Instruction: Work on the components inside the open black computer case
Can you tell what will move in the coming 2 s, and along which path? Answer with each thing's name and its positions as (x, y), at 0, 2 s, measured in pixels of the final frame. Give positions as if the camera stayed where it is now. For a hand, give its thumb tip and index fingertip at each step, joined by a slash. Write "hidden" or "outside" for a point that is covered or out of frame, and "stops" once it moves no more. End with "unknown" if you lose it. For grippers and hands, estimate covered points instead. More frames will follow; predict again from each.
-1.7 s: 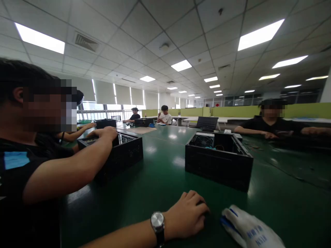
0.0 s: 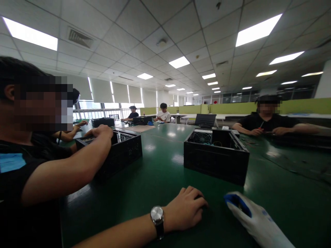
open black computer case: (215, 154) (216, 241)
left hand: (203, 212)/(208, 205) outside/(251, 244)
right hand: (233, 200)/(229, 199) (308, 222)/(292, 216)

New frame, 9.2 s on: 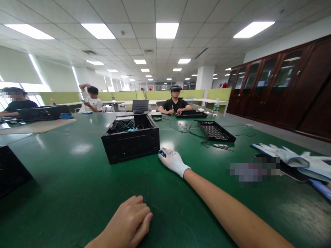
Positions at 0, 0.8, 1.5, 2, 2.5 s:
open black computer case: (131, 136) (131, 136) (133, 135) (113, 181) (123, 199)
left hand: (150, 211)/(146, 225) (147, 205)/(151, 203) (137, 132)/(129, 137) (104, 211)/(102, 198) (92, 230)/(126, 187)
right hand: (160, 154)/(161, 152) (160, 153)/(161, 153) (169, 146)/(169, 148) (170, 145)/(170, 147) (166, 152)/(167, 149)

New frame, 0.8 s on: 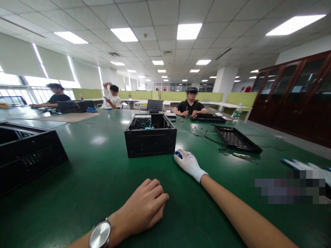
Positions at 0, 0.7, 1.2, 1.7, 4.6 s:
open black computer case: (151, 134) (151, 134) (133, 175) (142, 193) (137, 178)
left hand: (163, 203)/(166, 202) (155, 132)/(147, 135) (128, 200)/(125, 188) (117, 215)/(147, 182) (111, 229)/(124, 205)
right hand: (175, 155)/(176, 154) (184, 149)/(184, 151) (185, 148)/(184, 150) (181, 155)/(181, 152) (133, 231)/(132, 200)

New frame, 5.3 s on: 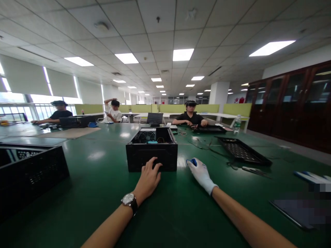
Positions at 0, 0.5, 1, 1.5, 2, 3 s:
open black computer case: (152, 148) (152, 148) (152, 148) (152, 148) (152, 147) (160, 214)
left hand: (158, 172)/(162, 164) (160, 176)/(163, 176) (160, 176)/(165, 174) (161, 163)/(166, 157) (159, 148)/(154, 146) outside/(199, 224)
right hand: (188, 158)/(189, 163) (184, 164)/(185, 167) (183, 165)/(184, 165) (184, 164)/(184, 166) (184, 162)/(185, 165) (188, 166)/(187, 167)

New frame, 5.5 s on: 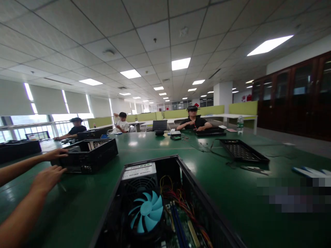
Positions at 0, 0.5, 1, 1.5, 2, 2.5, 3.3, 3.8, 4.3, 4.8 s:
open black computer case: (158, 210) (148, 176) (152, 158) (152, 158) (152, 158) (152, 158) (152, 158) (153, 156) (154, 175) hidden
left hand: (82, 167)/(101, 160) (134, 171)/(133, 170) (171, 194)/(175, 183) (171, 198)/(173, 194) (171, 197)/(174, 195) (171, 197)/(175, 194) (171, 195)/(175, 191) (157, 153)/(154, 152) (161, 173)/(157, 179) unknown

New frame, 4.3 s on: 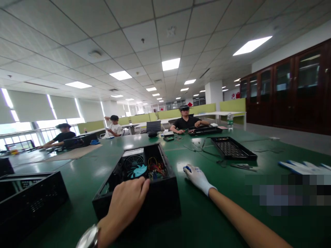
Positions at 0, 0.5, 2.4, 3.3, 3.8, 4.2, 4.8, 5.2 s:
open black computer case: (139, 185) hidden outside outside outside (126, 187) (141, 162) (142, 160)

